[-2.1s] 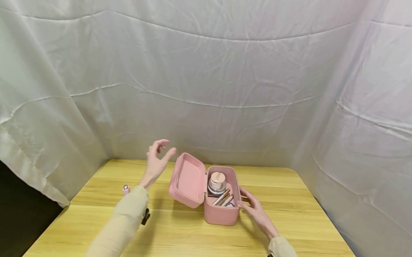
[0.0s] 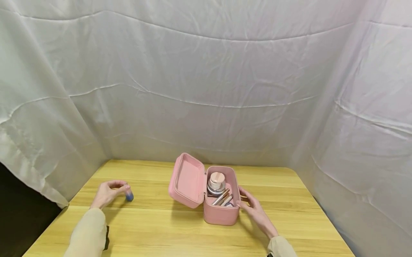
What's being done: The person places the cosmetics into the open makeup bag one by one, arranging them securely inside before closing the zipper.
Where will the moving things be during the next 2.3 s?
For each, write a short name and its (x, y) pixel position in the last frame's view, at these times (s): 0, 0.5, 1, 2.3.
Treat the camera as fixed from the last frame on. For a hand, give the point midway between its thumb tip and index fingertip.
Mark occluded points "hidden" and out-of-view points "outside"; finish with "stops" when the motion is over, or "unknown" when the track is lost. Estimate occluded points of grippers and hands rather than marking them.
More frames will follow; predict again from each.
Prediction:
pink and blue lipstick tube: (128, 193) (134, 182) (145, 171) (194, 165)
left hand: (130, 186) (134, 172) (145, 160) (195, 153)

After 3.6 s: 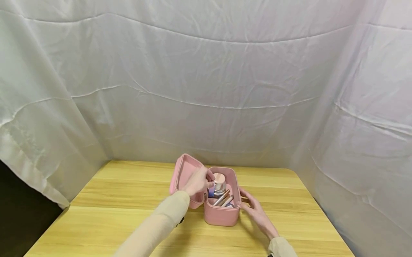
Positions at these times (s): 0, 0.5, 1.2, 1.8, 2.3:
left hand: (215, 182) (214, 186) (214, 183) (201, 168) (178, 166)

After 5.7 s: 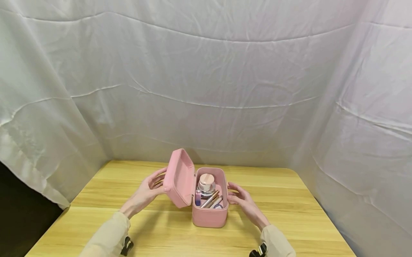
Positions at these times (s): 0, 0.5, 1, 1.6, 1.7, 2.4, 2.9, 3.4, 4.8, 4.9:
left hand: (170, 179) (175, 177) (179, 175) (184, 174) (186, 174) (189, 174) (188, 179) (193, 190) stops
right hand: (229, 190) (229, 189) (229, 188) (230, 188) (230, 188) (230, 188) (231, 188) (230, 188) (222, 193) (221, 193)

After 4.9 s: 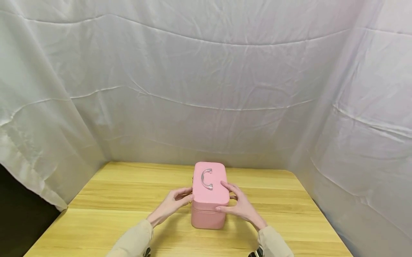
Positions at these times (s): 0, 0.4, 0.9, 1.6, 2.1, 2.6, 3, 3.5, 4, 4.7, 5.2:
left hand: (194, 192) (193, 193) (194, 197) (192, 198) (191, 201) (191, 207) (192, 213) (195, 216) (201, 218) (210, 221) (209, 221)

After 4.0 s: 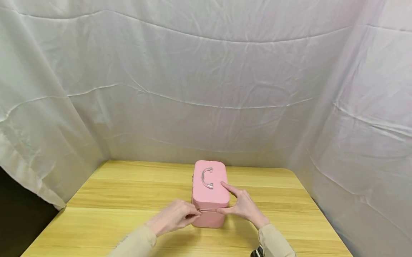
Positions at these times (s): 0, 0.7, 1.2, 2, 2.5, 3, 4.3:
left hand: (201, 217) (210, 220) (209, 220) (204, 201) (200, 183) stops
right hand: (220, 196) (220, 196) (221, 196) (220, 196) (220, 196) (220, 196) (217, 217)

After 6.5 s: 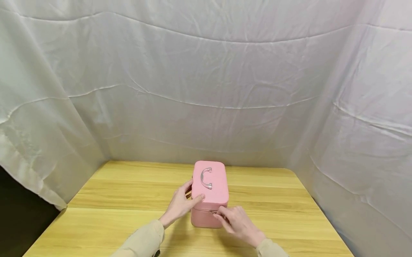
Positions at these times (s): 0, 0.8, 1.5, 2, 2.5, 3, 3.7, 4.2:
left hand: (202, 186) (201, 186) (197, 186) (191, 183) stops
right hand: (217, 217) (229, 216) (227, 214) (216, 215) (207, 215) (206, 215) (210, 215) (219, 207)

